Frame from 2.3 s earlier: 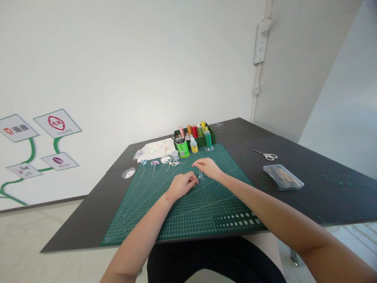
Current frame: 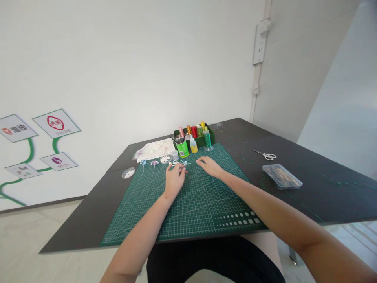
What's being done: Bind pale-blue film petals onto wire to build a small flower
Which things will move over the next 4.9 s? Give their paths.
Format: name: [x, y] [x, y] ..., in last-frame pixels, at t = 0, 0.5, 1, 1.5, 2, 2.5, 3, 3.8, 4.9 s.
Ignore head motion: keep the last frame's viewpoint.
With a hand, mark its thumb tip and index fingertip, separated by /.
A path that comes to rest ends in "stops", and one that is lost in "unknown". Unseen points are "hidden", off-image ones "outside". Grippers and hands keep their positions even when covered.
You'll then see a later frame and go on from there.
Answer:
pale-blue film flower on wire stem: [185, 164] [186, 164] [186, 164] [186, 165] [190, 171] [198, 175] [200, 177] [200, 174] [195, 169]
left hand: [184, 168]/[185, 169] [185, 169]/[186, 169] [185, 169]/[186, 170] [184, 170]/[186, 170] [188, 174]/[190, 175] [193, 178]/[194, 181] [195, 181]/[196, 182] [195, 178]/[198, 180] [191, 174]/[193, 175]
right hand: [196, 161]/[197, 162] [189, 174]/[186, 173] [190, 173]/[188, 173] [192, 170]/[189, 174] [190, 169]/[187, 173] [191, 167]/[188, 170] [192, 166]/[189, 169] [194, 165]/[190, 167] [196, 165]/[193, 167]

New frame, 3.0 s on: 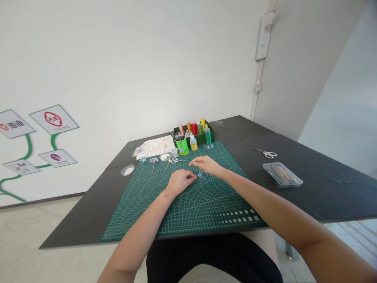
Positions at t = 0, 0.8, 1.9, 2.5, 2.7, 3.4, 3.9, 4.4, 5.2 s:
pale-blue film flower on wire stem: [200, 175] [200, 171] [195, 166] [187, 161] [186, 160] [186, 160] stops
left hand: [195, 178]/[195, 179] [195, 176]/[197, 177] [191, 172]/[193, 173] [185, 166]/[186, 167] [184, 165]/[185, 165] [185, 166]/[186, 165] stops
right hand: [192, 163]/[189, 166] [194, 163]/[190, 165] [196, 163]/[193, 165] [196, 167]/[193, 169] [196, 167]/[193, 171] [202, 162]/[199, 158] [190, 171]/[186, 164] [190, 170]/[186, 170] [190, 165]/[187, 169]

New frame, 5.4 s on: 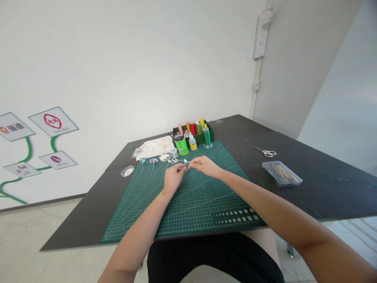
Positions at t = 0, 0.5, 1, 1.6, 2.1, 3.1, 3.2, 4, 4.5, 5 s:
pale-blue film flower on wire stem: [186, 162] [186, 162] [187, 163] [196, 171] [197, 173] [193, 167] [191, 166] [185, 163] stops
left hand: [185, 168]/[187, 167] [185, 167]/[187, 166] [186, 169]/[187, 168] [191, 175]/[193, 176] [192, 176]/[194, 177] [191, 174]/[190, 176] [190, 172]/[189, 174] [188, 167]/[186, 169] stops
right hand: [190, 165]/[189, 169] [188, 165]/[184, 170] [190, 167]/[188, 171] [190, 164]/[188, 166] [191, 162]/[188, 164] [195, 168]/[196, 172] [194, 170]/[195, 174] [195, 162]/[193, 166] [191, 166]/[187, 167] [188, 168]/[187, 171]

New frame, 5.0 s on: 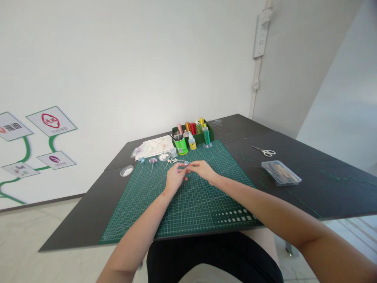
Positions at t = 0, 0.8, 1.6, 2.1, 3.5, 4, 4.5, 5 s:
pale-blue film flower on wire stem: [186, 164] [197, 150] [189, 160] [189, 160] [188, 161] [188, 162] [185, 161] [195, 170]
left hand: [189, 168]/[186, 167] [193, 173]/[196, 174] [188, 165]/[192, 167] [189, 166]/[190, 168] [188, 166]/[191, 166] [189, 167]/[191, 169] [186, 165]/[188, 166] [190, 174]/[191, 179]
right hand: [187, 168]/[186, 171] [195, 153]/[196, 154] [188, 164]/[188, 166] stops

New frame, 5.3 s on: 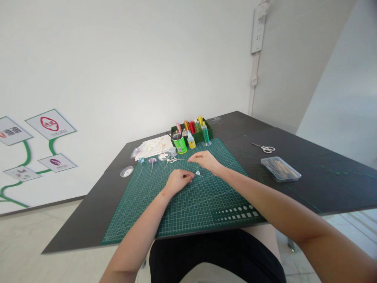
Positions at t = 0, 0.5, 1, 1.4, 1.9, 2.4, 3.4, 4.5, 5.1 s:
pale-blue film flower on wire stem: [198, 173] [200, 173] [192, 164] [185, 160] [190, 165] [197, 168] [187, 160] [175, 158] [176, 158]
left hand: [194, 175]/[195, 180] [196, 176]/[198, 179] [190, 169]/[192, 171] [184, 165]/[185, 168] [186, 170]/[188, 172] [192, 173]/[195, 173] [186, 167]/[187, 168] [179, 161]/[177, 163] [180, 162]/[178, 163]
right hand: [189, 159]/[188, 162] [192, 161]/[191, 162] [194, 167]/[193, 169] [193, 171]/[193, 174] [191, 174]/[191, 177] [191, 159]/[189, 162] [192, 163]/[190, 167] [207, 147]/[208, 150] [224, 141]/[222, 141]

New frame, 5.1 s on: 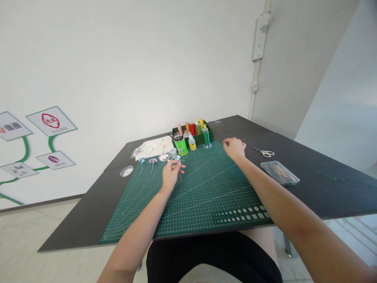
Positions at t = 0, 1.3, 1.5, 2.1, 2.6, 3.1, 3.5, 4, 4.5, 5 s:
right hand: [225, 143]/[222, 144] [207, 147]/[208, 151] [217, 144]/[220, 147] [208, 147]/[206, 149] [188, 166]/[186, 170] [209, 160]/[212, 164] [218, 155]/[217, 159] [194, 163]/[189, 164] [189, 168]/[186, 168] [190, 166]/[191, 169]

